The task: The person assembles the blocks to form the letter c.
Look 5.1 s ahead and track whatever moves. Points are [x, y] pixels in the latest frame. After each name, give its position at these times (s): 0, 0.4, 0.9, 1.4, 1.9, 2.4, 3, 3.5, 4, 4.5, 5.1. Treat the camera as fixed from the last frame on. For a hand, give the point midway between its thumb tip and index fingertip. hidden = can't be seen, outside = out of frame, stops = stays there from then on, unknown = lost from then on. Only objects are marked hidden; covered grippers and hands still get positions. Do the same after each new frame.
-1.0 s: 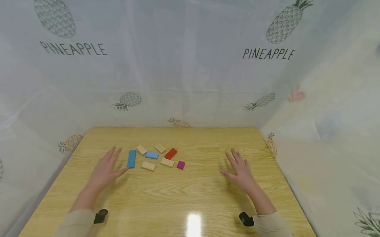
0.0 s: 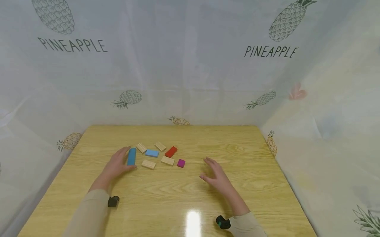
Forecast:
long blue block: [132, 157] [132, 157] [132, 157] [132, 157] [130, 154] [140, 149] [159, 148] [174, 149] [188, 151] [197, 155] [197, 158]
left hand: [132, 158] [131, 157] [131, 158] [131, 159] [130, 155] [139, 151] [160, 149] [175, 150] [188, 152] [198, 156] [199, 159]
right hand: [203, 169] [192, 171] [183, 174] [181, 177] [183, 172] [188, 165] [197, 161] [204, 160] [210, 161] [214, 162] [211, 161]

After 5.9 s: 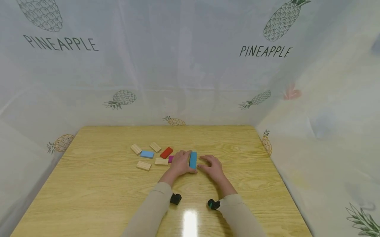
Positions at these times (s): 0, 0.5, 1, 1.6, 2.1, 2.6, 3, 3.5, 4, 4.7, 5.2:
left hand: [195, 163] [195, 165] [195, 165] [187, 165] [171, 164] [155, 165] [147, 167] [143, 170] [142, 171] [145, 170] [155, 169]
right hand: [200, 163] [200, 164] [201, 163] [199, 160] [185, 160] [170, 163] [161, 166] [156, 166] [155, 165] [157, 164] [165, 161]

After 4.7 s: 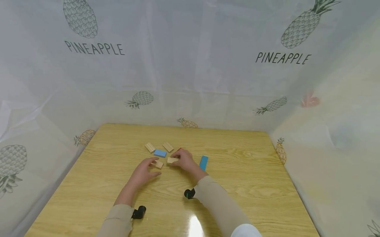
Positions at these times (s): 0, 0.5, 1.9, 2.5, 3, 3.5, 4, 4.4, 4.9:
plain wooden block: [173, 160] [181, 158] [212, 164] [217, 169] [213, 176] [210, 179] [208, 178] [209, 176] [210, 170]
left hand: [159, 167] [168, 167] [197, 164] [204, 164] [206, 166] [206, 166] [206, 166] [205, 164] [204, 159]
right hand: [170, 162] [178, 161] [209, 165] [214, 171] [210, 178] [207, 182] [205, 182] [206, 178] [206, 172]

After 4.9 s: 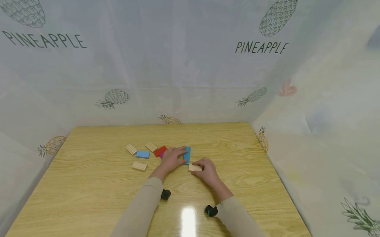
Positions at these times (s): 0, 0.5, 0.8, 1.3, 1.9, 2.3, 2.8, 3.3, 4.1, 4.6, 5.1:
left hand: [189, 157] [188, 156] [187, 156] [188, 156] [188, 157] [188, 157] [188, 157] [188, 158] [172, 153] [156, 156] [137, 160]
right hand: [192, 170] [195, 170] [193, 171] [191, 172] [192, 171] [192, 171] [193, 171] [193, 171] [181, 166] [165, 166] [148, 168]

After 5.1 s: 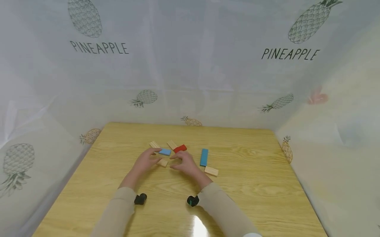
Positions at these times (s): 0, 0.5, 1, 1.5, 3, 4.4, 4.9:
plain wooden block: [163, 163] [163, 163] [160, 162] [161, 162] [193, 157] [214, 150] [216, 146]
left hand: [161, 155] [148, 158] [142, 160] [142, 159] [173, 155] [204, 156] [205, 158]
right hand: [170, 164] [159, 165] [158, 167] [159, 167] [193, 160] [215, 152] [217, 148]

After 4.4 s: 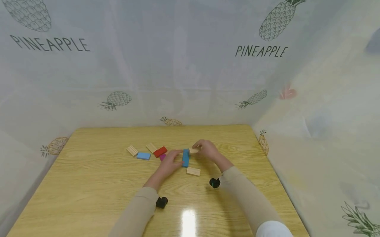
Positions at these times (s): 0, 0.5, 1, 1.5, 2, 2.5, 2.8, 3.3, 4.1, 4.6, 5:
right hand: [195, 152] [197, 148] [195, 147] [195, 146] stops

